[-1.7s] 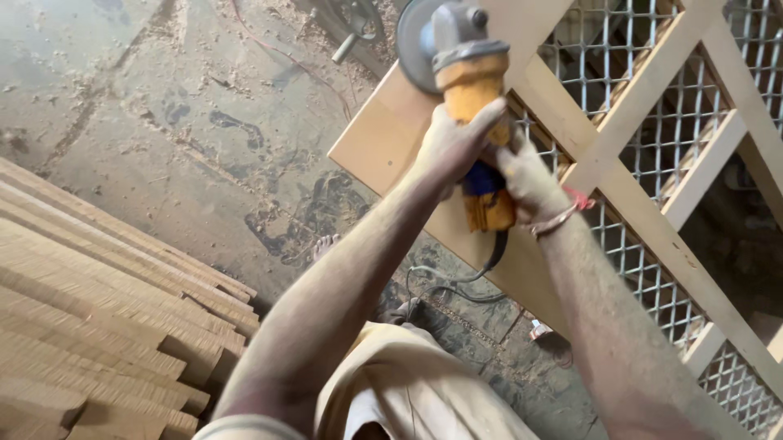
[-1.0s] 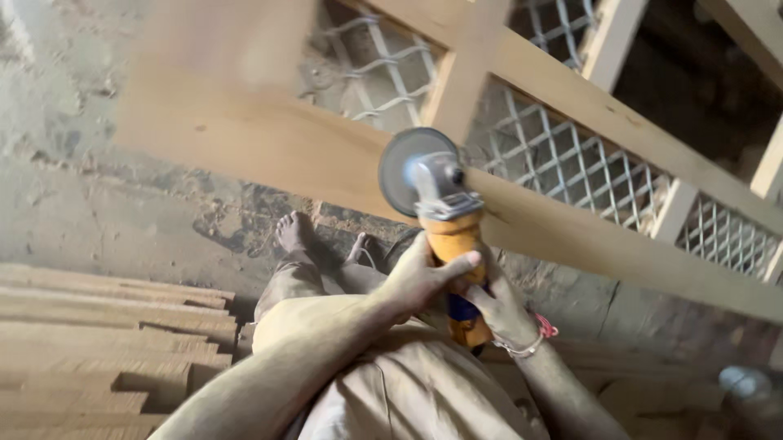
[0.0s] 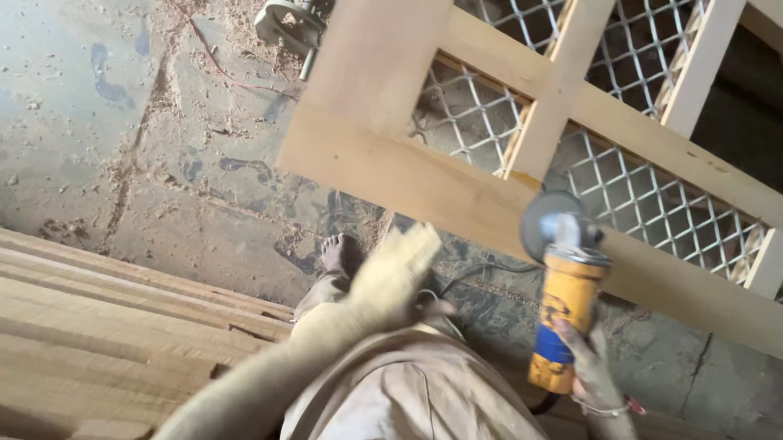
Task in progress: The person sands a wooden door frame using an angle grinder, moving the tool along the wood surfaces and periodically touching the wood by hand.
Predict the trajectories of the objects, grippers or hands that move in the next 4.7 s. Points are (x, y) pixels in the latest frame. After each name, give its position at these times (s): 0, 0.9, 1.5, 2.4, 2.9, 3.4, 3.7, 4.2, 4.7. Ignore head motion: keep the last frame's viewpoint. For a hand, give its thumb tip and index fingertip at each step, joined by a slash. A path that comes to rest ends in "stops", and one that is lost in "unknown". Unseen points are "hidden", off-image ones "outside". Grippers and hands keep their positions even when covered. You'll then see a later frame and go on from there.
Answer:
orange angle grinder: (568, 291) (408, 234) (598, 311) (774, 365) outside outside outside (730, 350) outside
left hand: (446, 304)/(438, 231) (421, 248)/(416, 225) (620, 330)/(595, 301) outside/(776, 369) outside (760, 377)/(780, 325) outside/(763, 391) (755, 366)/(717, 342) outside
right hand: (560, 324)/(567, 299) (418, 285)/(425, 239) (596, 351)/(607, 312) (769, 392)/(765, 374) outside outside outside (749, 398)/(749, 349) outside

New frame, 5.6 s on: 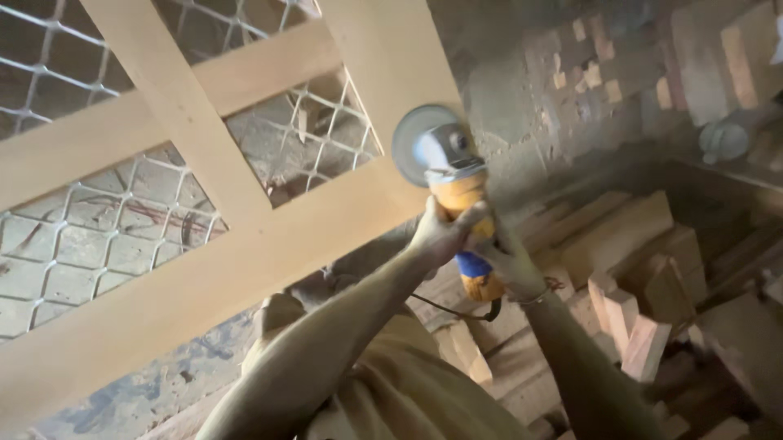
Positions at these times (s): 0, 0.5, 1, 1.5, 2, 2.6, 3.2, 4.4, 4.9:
orange angle grinder: (460, 198) (389, 33) outside (479, 152) (456, 186) outside (448, 191) (446, 211) (478, 214)
left hand: (480, 203)/(458, 197) (411, 26)/(400, 39) outside (502, 154)/(477, 150) (471, 193)/(459, 184) outside (468, 192)/(452, 185) (465, 219)/(448, 211) (491, 223)/(472, 218)
right hand: (468, 237)/(469, 202) (416, 81)/(415, 44) (430, 11)/outside (490, 192)/(493, 156) (466, 230)/(473, 187) (389, 15)/outside (466, 228)/(466, 182) (460, 259)/(470, 214) (480, 258)/(493, 214)

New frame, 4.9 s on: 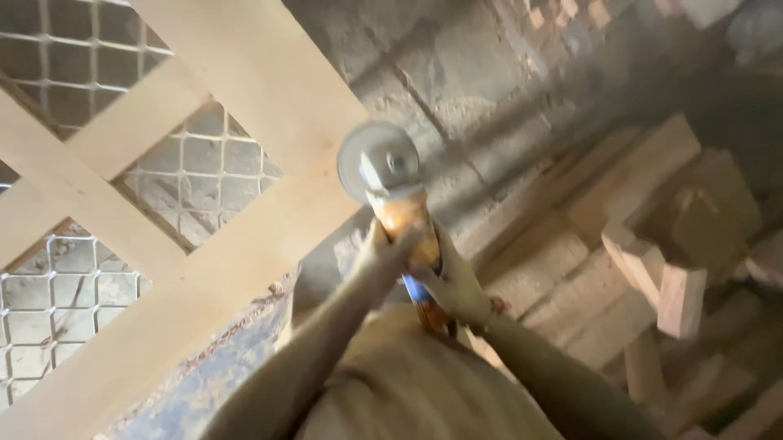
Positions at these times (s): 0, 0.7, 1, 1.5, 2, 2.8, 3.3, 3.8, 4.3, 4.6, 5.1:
orange angle grinder: (403, 220) (281, 316) (204, 379) outside outside (336, 247) (372, 256) (143, 415) outside outside outside
left hand: (416, 228)/(406, 222) (287, 322)/(291, 297) (205, 386)/(217, 356) outside outside (340, 249)/(342, 235) (376, 263)/(364, 252) (142, 422)/(164, 389) outside outside outside/(114, 439)
right hand: (405, 269)/(419, 216) (309, 355)/(304, 291) (239, 414)/(228, 347) outside outside (354, 281)/(357, 237) (389, 291)/(394, 248) outside/(158, 393) outside outside outside/(119, 422)

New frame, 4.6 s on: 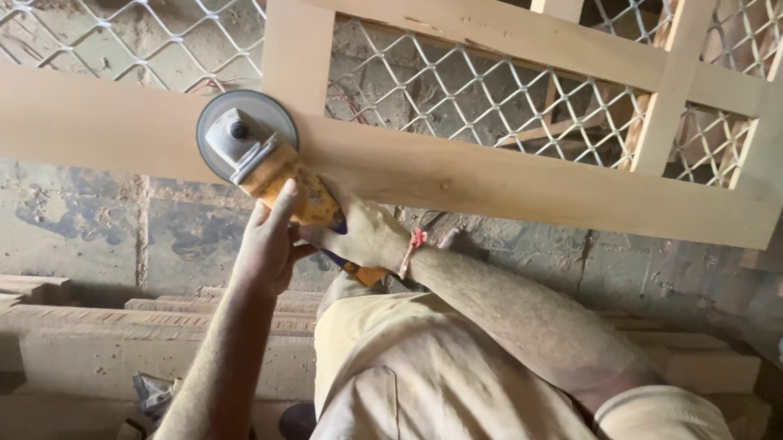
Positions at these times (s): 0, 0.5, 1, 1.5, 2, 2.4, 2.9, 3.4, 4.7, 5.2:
orange angle grinder: (286, 186) (551, 238) (669, 260) (600, 249) (404, 227) (211, 174) (417, 222) (627, 250) (651, 267) (531, 256)
left hand: (295, 189)/(303, 181) (514, 261)/(497, 235) (494, 212)/(486, 148) (344, 162)/(282, 77) (370, 264)/(367, 237) (216, 184)/(226, 170) (431, 234)/(425, 215) (651, 262)/(618, 249) (580, 278)/(579, 240) (534, 276)/(521, 268)
right hand: (307, 236)/(322, 181) (551, 272)/(555, 231) (670, 280)/(650, 270) (599, 271)/(591, 256) (400, 260)/(415, 227) (228, 229)/(251, 171) (413, 263)/(434, 222) (626, 277)/(624, 257) (650, 295)/(649, 271) (544, 296)/(557, 258)

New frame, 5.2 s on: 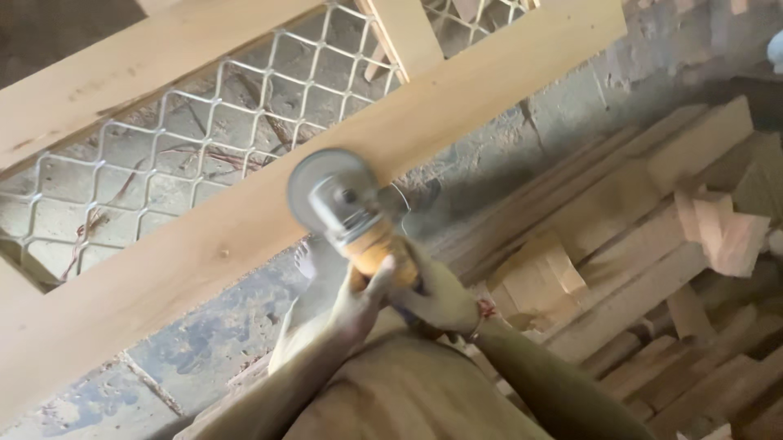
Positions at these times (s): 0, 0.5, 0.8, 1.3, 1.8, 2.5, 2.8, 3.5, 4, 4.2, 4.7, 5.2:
orange angle grinder: (371, 247) (471, 164) (585, 58) (612, 81) (595, 38) (544, 140) (433, 196) (136, 355) outside outside outside outside
left hand: (387, 262)/(386, 249) (415, 233)/(399, 182) (465, 167)/(465, 93) (471, 169)/(480, 101) (436, 189)/(408, 121) (351, 223)/(308, 159) (394, 269)/(381, 241) (129, 377)/(142, 342) outside outside outside outside
right hand: (390, 290)/(393, 232) (474, 211)/(494, 151) (584, 102)/(583, 65) (608, 118)/(618, 84) (591, 78)/(607, 35) (544, 183)/(557, 132) (443, 245)/(448, 180) (192, 378)/(150, 318) outside outside outside outside

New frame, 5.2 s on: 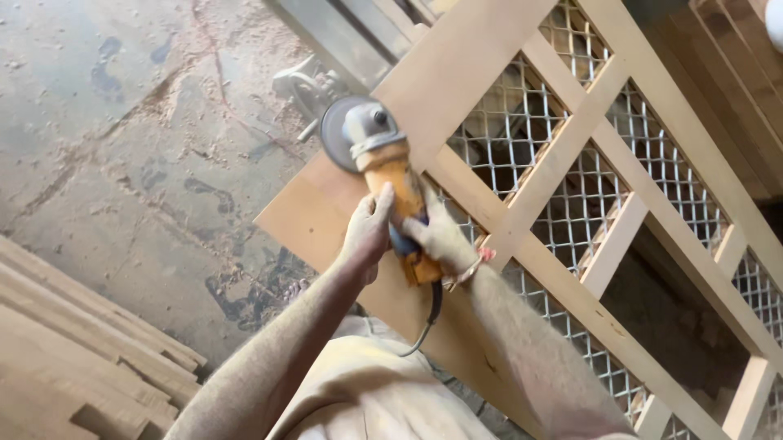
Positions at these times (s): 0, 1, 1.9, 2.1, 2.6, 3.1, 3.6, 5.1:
orange angle grinder: (390, 183) (531, 1) (421, 216) (396, 258) (423, 355) (492, 431) (363, 266) (549, 324)
left hand: (395, 196)/(391, 200) (371, 208)/(411, 169) (429, 228)/(423, 224) (408, 277)/(399, 267) (401, 374)/(391, 365) (372, 310)/(376, 225) (366, 287)/(369, 280) (443, 234)/(452, 162)
right hand: (395, 217)/(411, 175) (526, 2)/(544, 12) (416, 255)/(443, 216) (398, 303)/(424, 254) (415, 400)/(441, 355) outside/(497, 431) (362, 313)/(392, 269) (538, 340)/(549, 327)

